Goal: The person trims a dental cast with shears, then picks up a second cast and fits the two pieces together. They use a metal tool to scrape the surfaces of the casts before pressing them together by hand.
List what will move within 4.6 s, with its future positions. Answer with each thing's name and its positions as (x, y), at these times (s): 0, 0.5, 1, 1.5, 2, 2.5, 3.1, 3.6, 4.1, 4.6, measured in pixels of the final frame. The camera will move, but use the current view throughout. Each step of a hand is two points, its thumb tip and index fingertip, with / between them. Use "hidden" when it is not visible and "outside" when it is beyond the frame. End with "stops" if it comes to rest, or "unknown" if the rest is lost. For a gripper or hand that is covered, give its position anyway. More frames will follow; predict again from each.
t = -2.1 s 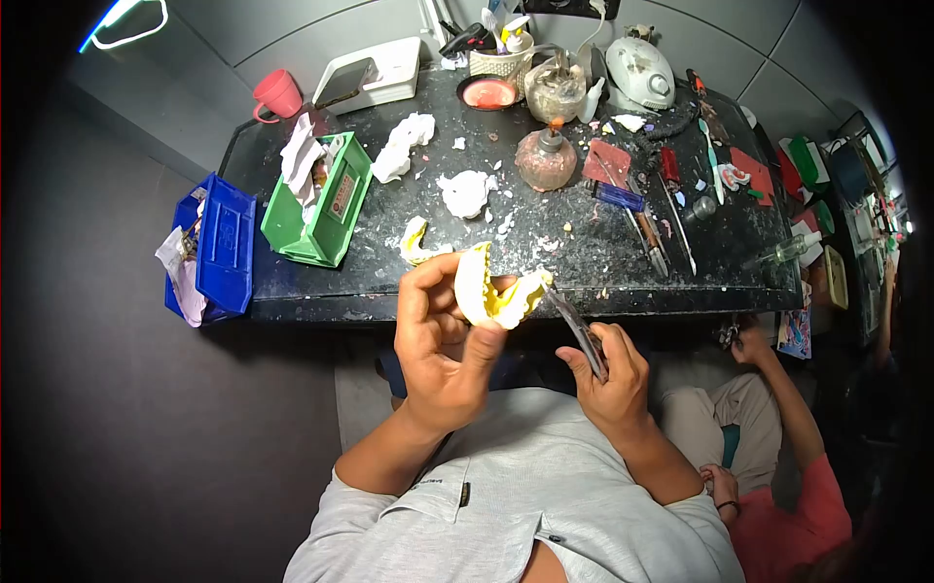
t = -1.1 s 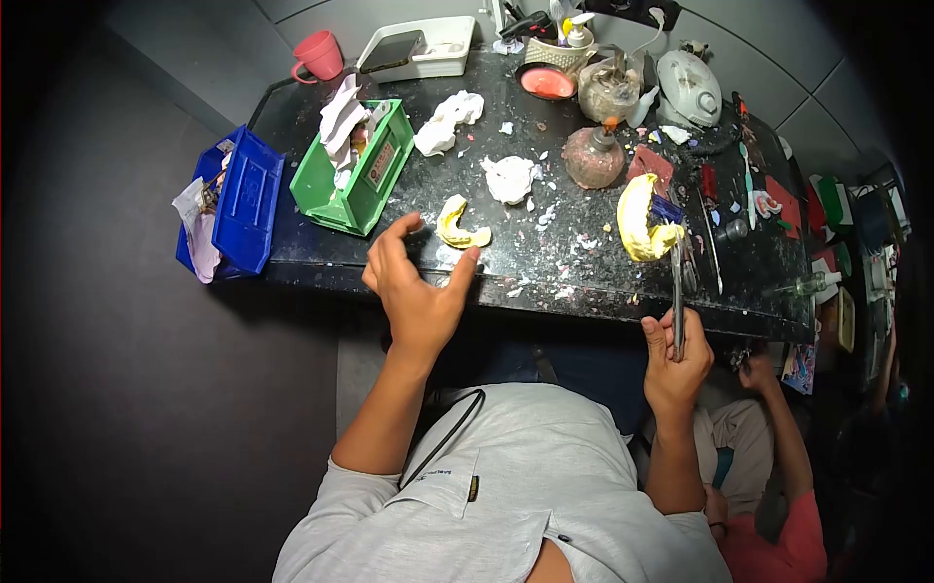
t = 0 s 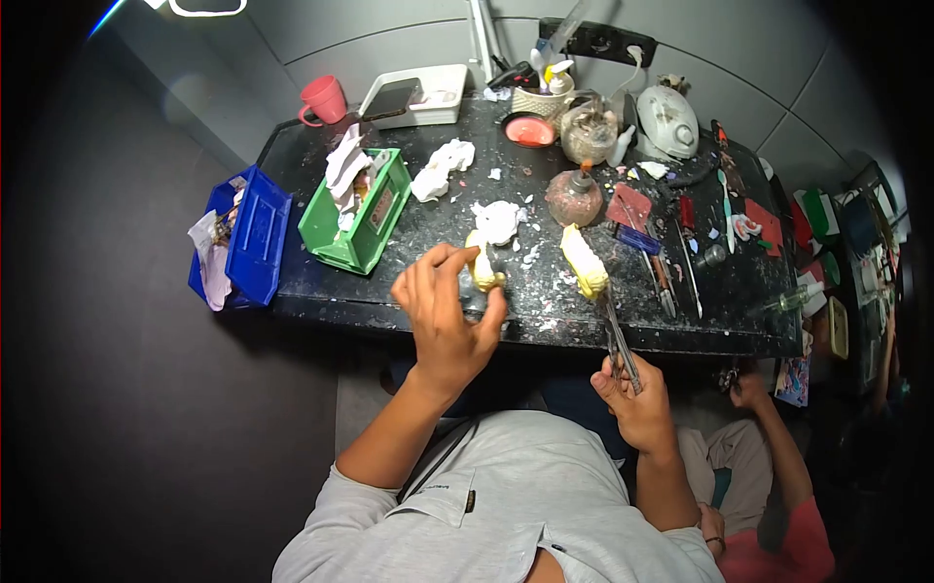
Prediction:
yellow dental cast with rough edge: (584, 262) (573, 265) (546, 283) (541, 293) (563, 337) (560, 341) (474, 299) (334, 207) (350, 209) hidden
yellow U-shaped lower dental cast: (482, 264) (500, 284) (494, 284) stops
metal shears: (619, 338) (612, 338) (608, 338) (609, 341) (616, 357) (616, 360) (552, 367) (566, 360) (593, 359) (590, 349)
crumpled pinkish paper: (347, 169) (347, 169) (347, 169) (347, 169) (347, 169) (347, 169) (347, 169) (347, 169) (336, 150) hidden
left hand: (491, 291)/(473, 251) (503, 308)/(490, 271) (493, 303)/(487, 269) (549, 329)/(515, 264) (557, 370)/(522, 321) (550, 373)/(510, 320) (471, 313)/(450, 284) (327, 217)/(315, 185) (352, 182)/(342, 174) (352, 173)/(357, 156)
right hand: (591, 377)/(605, 384) (584, 377)/(602, 383) (588, 372)/(612, 365) (601, 359)/(620, 342) (606, 364)/(619, 327) (605, 366)/(629, 319) (574, 399)/(563, 341) (585, 394)/(582, 337) (596, 382)/(595, 330) (602, 383)/(601, 333)

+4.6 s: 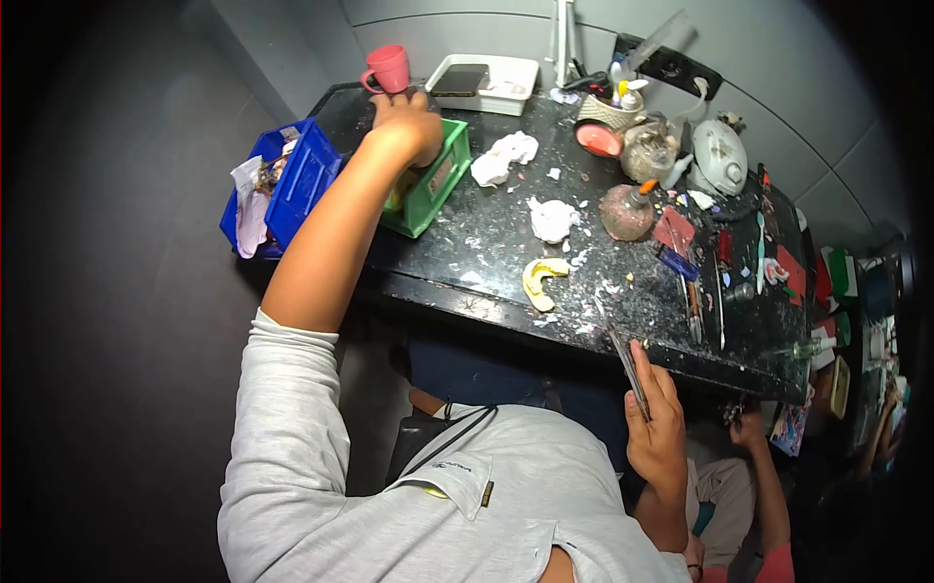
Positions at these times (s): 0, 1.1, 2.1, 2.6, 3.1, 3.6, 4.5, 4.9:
yellow U-shaped lower dental cast: (539, 280) (539, 280) (539, 280) (539, 280) (539, 280) (556, 275) (577, 279) (608, 284)
yellow upper dental cast: hidden hidden (430, 124) (445, 85) (497, 311) (522, 317) (537, 329) (578, 341)
metal shears: (625, 359) (641, 360) (642, 351) (654, 346) (748, 337) (747, 333) (738, 314) (742, 343)
left hand: (414, 143)/(421, 128) (423, 139)/(417, 118) (419, 109)/(411, 102) (430, 75)/(422, 65) (536, 257)/(503, 281) (559, 267)/(559, 259) (571, 272)/(569, 269) (609, 278)/(593, 285)
right hand: (629, 393)/(638, 345) (643, 391)/(650, 345) (645, 389)/(654, 343) (658, 384)/(667, 339) (741, 361)/(761, 337) (734, 355)/(758, 336) (723, 344)/(733, 325) (606, 356)/(619, 323)

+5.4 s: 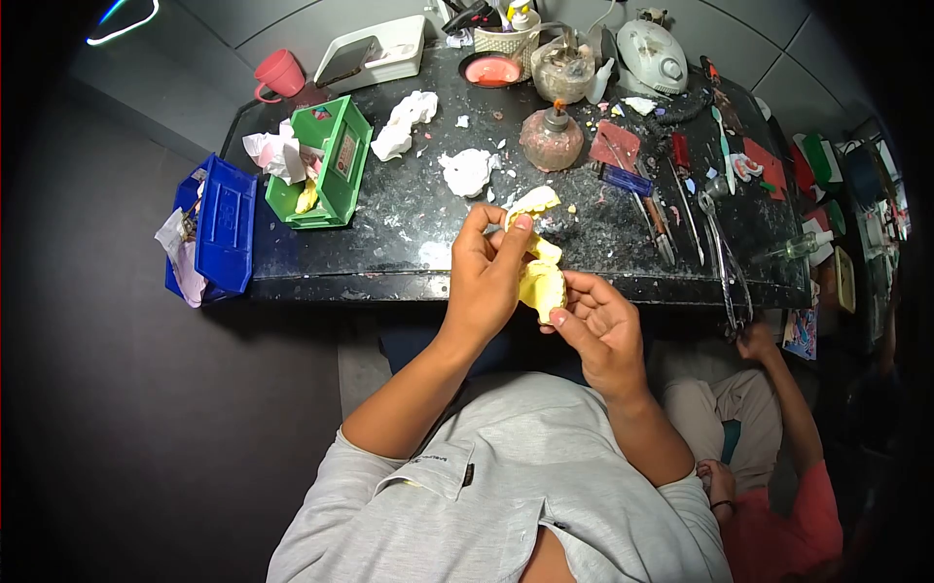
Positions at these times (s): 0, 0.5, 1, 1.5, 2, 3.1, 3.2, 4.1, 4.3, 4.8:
yellow U-shaped lower dental cast: (530, 220) (469, 221) (512, 221) (518, 223) (514, 221) (533, 204) (535, 205) (533, 218) (534, 220) (489, 208)
yellow upper dental cast: (541, 289) (592, 280) (581, 220) (535, 226) (530, 223) (547, 208) (551, 209) (550, 220) (549, 221) (587, 234)
left hand: (525, 217)/(523, 227) (456, 190)/(457, 207) (488, 204)/(500, 198) (493, 220)/(507, 194) (481, 226)/(507, 192) (543, 238)/(514, 195) (546, 241)/(510, 197) (544, 252)/(534, 181) (542, 247)/(534, 184) (469, 205)/(480, 160)
right hand: (552, 312)/(553, 275) (630, 266)/(579, 255) (592, 251)/(591, 188) (526, 267)/(551, 200) (521, 263)/(550, 198) (544, 252)/(564, 185) (544, 250)/(568, 183) (548, 256)/(570, 203) (545, 257)/(563, 202) (622, 228)/(602, 198)

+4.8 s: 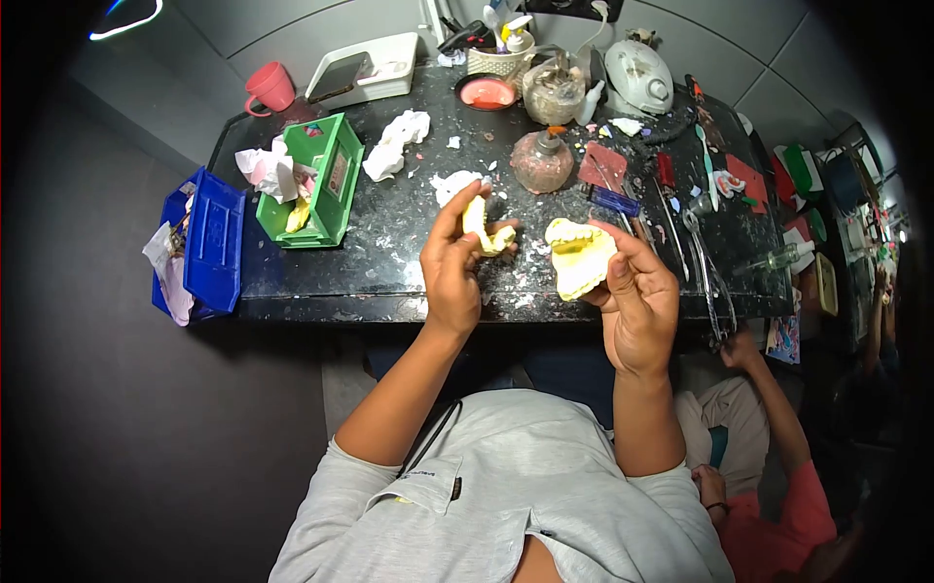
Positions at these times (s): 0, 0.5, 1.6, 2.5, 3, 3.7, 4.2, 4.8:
yellow upper dental cast: (581, 257) (599, 288) (594, 277) (508, 198) (504, 187) (509, 196) (511, 198) (505, 179)
pinkish glass spirit lamp: (541, 162) (541, 162) (541, 162) (541, 162) (541, 162) (541, 162) (541, 162) (535, 135)
left hand: (465, 228)/(475, 183) (481, 222)/(480, 189) (485, 223)/(494, 205) (516, 190)/(508, 190) (509, 184)/(512, 181) (515, 187)/(523, 184) (514, 191)/(526, 186) (509, 168)/(517, 166)
right hand: (615, 251)/(595, 222) (658, 309)/(616, 241) (651, 289)/(605, 238) (566, 175)/(592, 163) (554, 192)/(575, 153) (637, 185)/(646, 182) (638, 191)/(644, 190) (681, 145)/(681, 149)

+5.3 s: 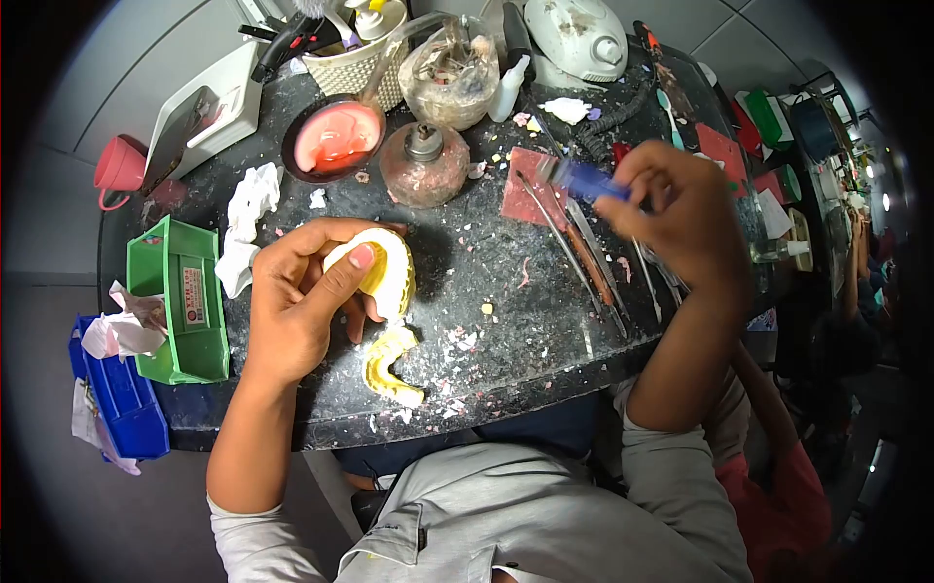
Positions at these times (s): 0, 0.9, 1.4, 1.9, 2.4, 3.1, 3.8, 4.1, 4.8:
yellow upper dental cast: (375, 270) (377, 257) (400, 266) (400, 277) (403, 308) (404, 300) (397, 296) (403, 295) (386, 303)
blue lighter: (587, 181) (663, 169) stops
metal carving tool: (595, 254) (595, 254) (574, 224) (731, 129) (607, 225) (527, 280) (518, 361) (519, 375) (550, 244)
left hand: (365, 248)/(385, 240) (360, 245)/(371, 220) (399, 313)/(402, 209) (407, 329)/(395, 208) (421, 361)/(413, 234) (415, 350)/(379, 252) (432, 375)/(372, 257) (446, 372)/(384, 267) (355, 327)/(403, 229)
right hand: (612, 207)/(628, 194) (611, 254)/(623, 248) (605, 246)/(604, 234) (749, 115)/(705, 90) (686, 144)/(537, 183) (477, 284)/(460, 259) (445, 302)/(431, 284) (447, 300)/(434, 286) (506, 241)/(474, 217)

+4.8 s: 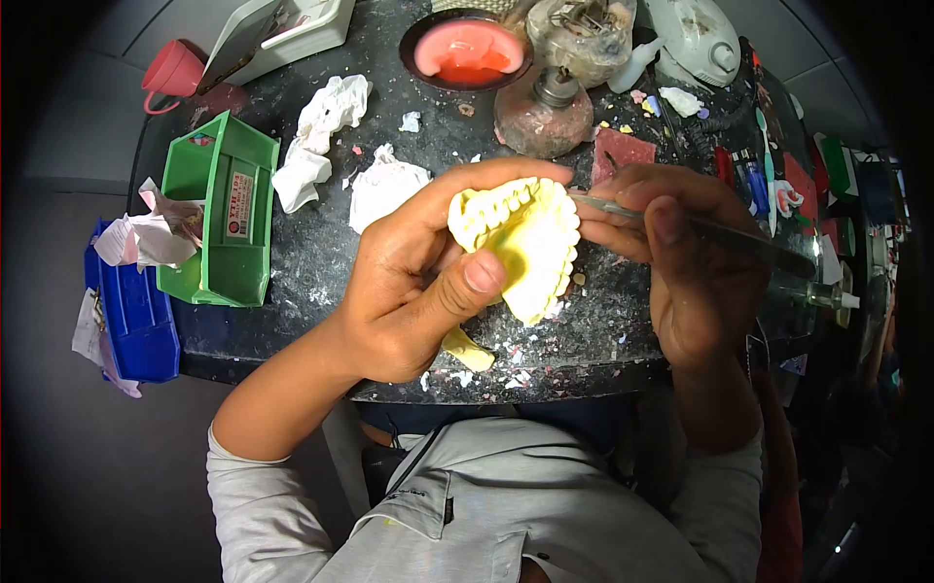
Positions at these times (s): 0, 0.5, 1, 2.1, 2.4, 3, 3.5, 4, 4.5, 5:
yellow upper dental cast: (521, 245) (518, 249) (519, 252) (469, 235) (466, 233) (475, 234) (473, 237) (477, 252) (476, 248) (474, 238)
metal carving tool: (693, 227) (691, 227) (688, 221) (637, 346) (629, 346) (625, 379) (622, 388) (634, 399) (631, 399) (619, 399)
left hand: (508, 263)/(537, 168) (511, 262)/(538, 181) (513, 268)/(541, 189) (526, 306)/(520, 212) (532, 291)/(513, 228) (527, 287)/(514, 235) (524, 290)/(511, 239) (531, 304)/(516, 228) (522, 296)/(517, 233) (523, 278)/(511, 230)
right hand: (671, 211)/(627, 176) (653, 215)/(620, 188) (647, 202)/(609, 196) (556, 308)/(555, 288) (545, 312)/(551, 283) (559, 299)/(549, 286) (558, 304)/(546, 289) (555, 318)/(553, 303) (553, 317)/(557, 305) (544, 303)/(548, 297)

